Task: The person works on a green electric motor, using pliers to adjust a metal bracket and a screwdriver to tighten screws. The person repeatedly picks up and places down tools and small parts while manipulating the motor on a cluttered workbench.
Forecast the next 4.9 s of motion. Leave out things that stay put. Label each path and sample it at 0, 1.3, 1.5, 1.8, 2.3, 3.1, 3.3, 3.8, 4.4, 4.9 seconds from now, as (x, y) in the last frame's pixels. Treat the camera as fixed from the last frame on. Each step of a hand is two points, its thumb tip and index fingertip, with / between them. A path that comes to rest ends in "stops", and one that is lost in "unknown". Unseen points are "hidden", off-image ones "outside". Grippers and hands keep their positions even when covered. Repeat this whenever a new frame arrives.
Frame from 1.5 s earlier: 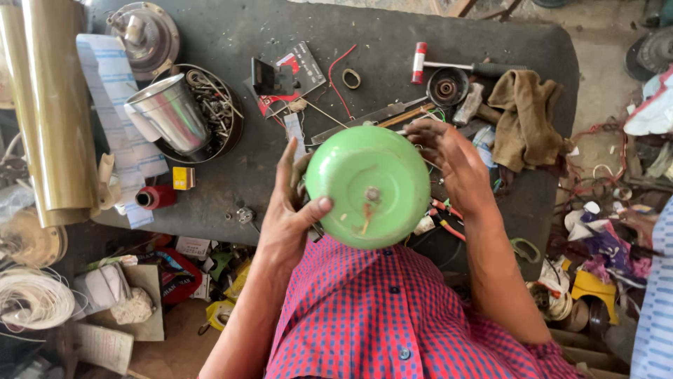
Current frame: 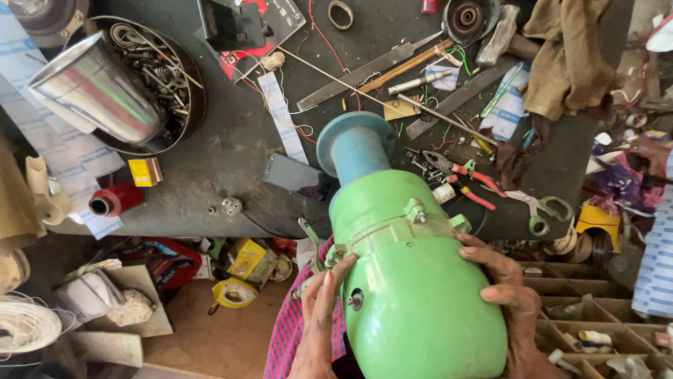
green electric motor: (405, 263) (386, 259) (383, 256) (418, 207) (373, 253) (374, 229) (360, 236) (346, 241) (343, 248) (345, 250)
left hand: (365, 367)/(326, 274) (370, 343)/(279, 216) (348, 285)/(268, 161) (400, 192)/(331, 86) (373, 267)/(382, 117) (299, 294)/(310, 145) (278, 307)/(297, 159) (267, 268)/(283, 166) (265, 245)/(286, 180) (267, 247)/(291, 181)
right hand: (449, 318)/(479, 287) (465, 331)/(438, 216) (462, 310)/(441, 179) (530, 235)/(483, 129) (411, 315)/(458, 235) (474, 187)/(485, 170) (489, 205)/(500, 180) (491, 197)/(492, 190) (454, 194)/(464, 186) (465, 185)/(478, 172)

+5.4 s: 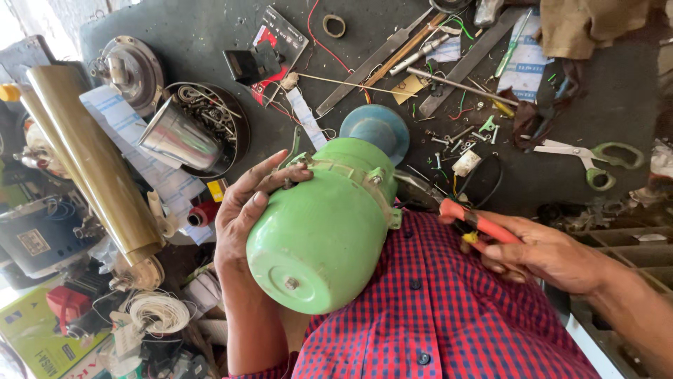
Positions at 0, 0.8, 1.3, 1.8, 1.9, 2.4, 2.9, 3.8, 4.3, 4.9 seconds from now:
red-handled pliers: (459, 214) (465, 220) (460, 209) (395, 185) (397, 167) (387, 206) (393, 157) (392, 191) (398, 150) (391, 147)
left hand: (264, 199)/(282, 156) (260, 213)/(276, 162) (261, 217)/(278, 165) (269, 246)/(261, 162) (267, 246)/(256, 161) (271, 246)/(256, 160) (261, 252)/(243, 170) (260, 255)/(248, 170) (262, 259)/(246, 173) (259, 264)/(242, 178)
right hand: (484, 251)/(454, 215) (479, 266)/(464, 252) (488, 234)/(466, 203) (425, 232)/(392, 167) (420, 215)/(387, 152) (427, 238)/(376, 186) (419, 213)/(384, 165) (432, 230)/(391, 188) (425, 207)/(391, 162) (419, 207)/(384, 168)

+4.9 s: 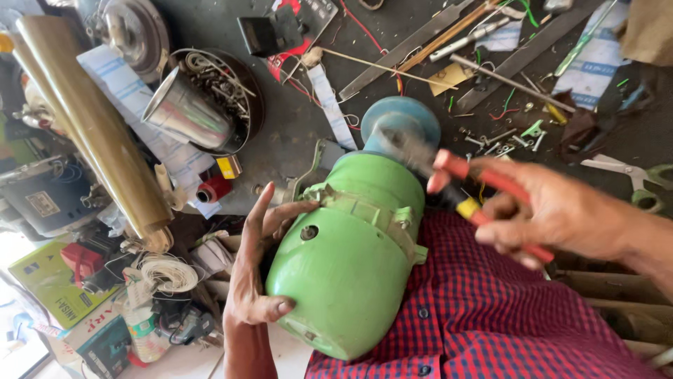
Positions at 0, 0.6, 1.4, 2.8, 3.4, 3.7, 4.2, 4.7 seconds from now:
green electric motor: (350, 244) (353, 245) (350, 248) (362, 248) (413, 216) (449, 190) (453, 186) (440, 205)
red-handled pliers: (454, 181) (453, 190) (442, 228) (498, 157) (576, 120) (580, 115) (592, 103) (593, 118)
left hand: (289, 307)/(270, 187) (294, 301)/(273, 182) (292, 304)/(270, 181) (280, 323)/(269, 163) (375, 239)/(336, 87) (431, 192)/(377, 54) (441, 185)/(380, 56) (428, 191)/(383, 59)
right hand: (474, 252)/(432, 190) (474, 265)/(431, 200) (476, 280)/(428, 220) (496, 193)/(516, 162) (581, 135)/(593, 122) (583, 136)/(599, 120) (569, 137)/(570, 122) (526, 138)/(525, 134)

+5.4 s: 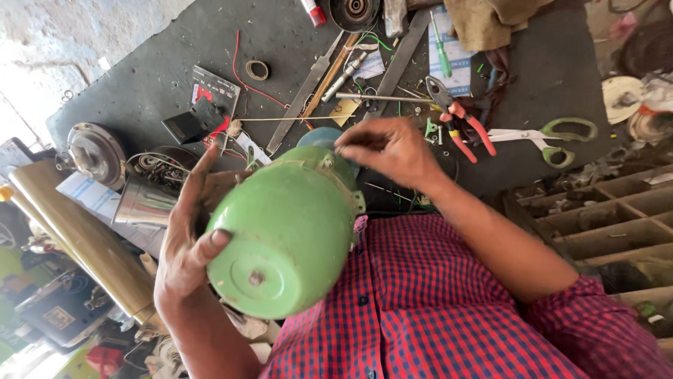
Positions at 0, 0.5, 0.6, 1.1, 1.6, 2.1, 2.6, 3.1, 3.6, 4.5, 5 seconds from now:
green electric motor: (286, 226) (285, 209) (283, 209) (282, 209) (281, 216) (275, 223) (252, 264) (241, 288) (241, 293) (234, 299) (240, 301)
left hand: (225, 239)/(216, 147) (224, 233)/(219, 152) (225, 232)/(220, 154) (226, 233)/(223, 158) (228, 242)/(222, 163) (229, 287)/(209, 171) (202, 330)/(196, 208) (188, 369)/(185, 245) (192, 375)/(188, 253) (188, 374)/(185, 254) (193, 372)/(186, 252)
right hand: (348, 153)/(343, 143) (319, 171)/(310, 161) (316, 172)/(307, 161) (315, 178)/(305, 169) (312, 183)/(303, 173) (310, 187)/(300, 177) (297, 209)/(287, 200) (274, 251)/(264, 242) (262, 270)/(253, 264) (257, 279)/(251, 268) (262, 277)/(258, 262)

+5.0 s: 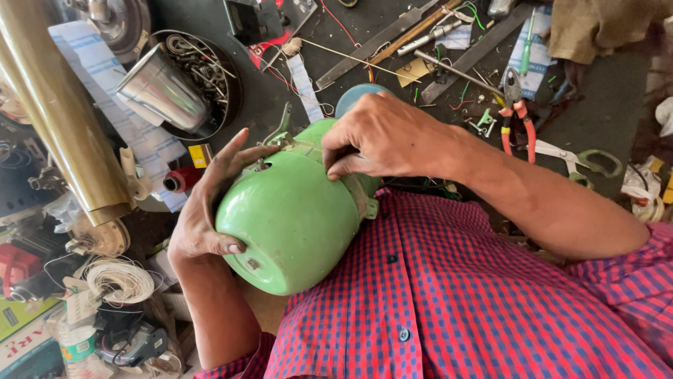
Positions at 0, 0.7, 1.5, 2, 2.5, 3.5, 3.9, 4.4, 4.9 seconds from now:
green electric motor: (300, 200) (298, 209) (300, 202) (308, 194) (314, 192) (320, 191) (319, 191) (319, 194) (316, 197)
red-handled pliers: (515, 114) (515, 114) (515, 114) (515, 114) (515, 114) (543, 100) (554, 95) (554, 123) (554, 123)
left hand: (239, 253)/(246, 130) (240, 256)/(246, 128) (246, 251)/(248, 125) (239, 241)/(248, 119) (245, 239)/(253, 119) (255, 234)/(257, 117) (257, 232)/(255, 117) (254, 237)/(256, 119) (246, 244)/(254, 121)
right hand: (334, 182)/(330, 167) (326, 183)/(324, 163) (320, 170)/(341, 155) (443, 107)/(449, 107) (482, 123)/(487, 108) (501, 112)/(503, 92) (534, 118)/(542, 98) (458, 166)/(475, 141) (473, 163)/(483, 155)

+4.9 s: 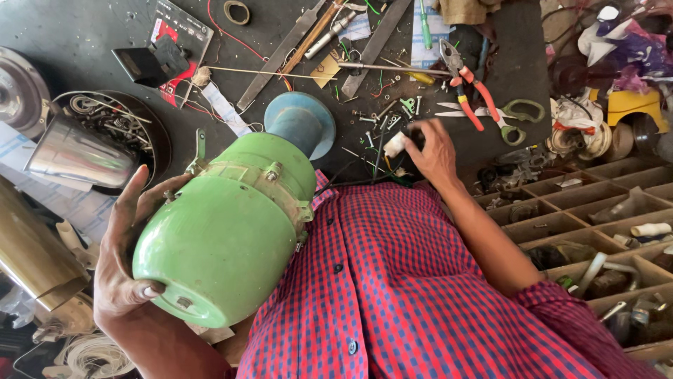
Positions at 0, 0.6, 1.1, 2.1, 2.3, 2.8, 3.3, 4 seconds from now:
green electric motor: (231, 221) (228, 218) (227, 217) (222, 230) (220, 232) (221, 229) (224, 227) (233, 221)
left hand: (154, 292)/(146, 163) (152, 290)/(141, 162) (149, 289)/(142, 162) (159, 307)/(150, 179) (160, 308)/(149, 179) (158, 302)/(151, 175) (164, 300)/(156, 173) (167, 293)/(156, 168)
right hand: (404, 140)/(411, 130) (414, 127)/(414, 116) (413, 117)/(416, 113) (248, 196)/(231, 181) (248, 196)/(230, 183) (249, 194)/(234, 182) (261, 191)/(241, 189) (254, 197)/(248, 183)

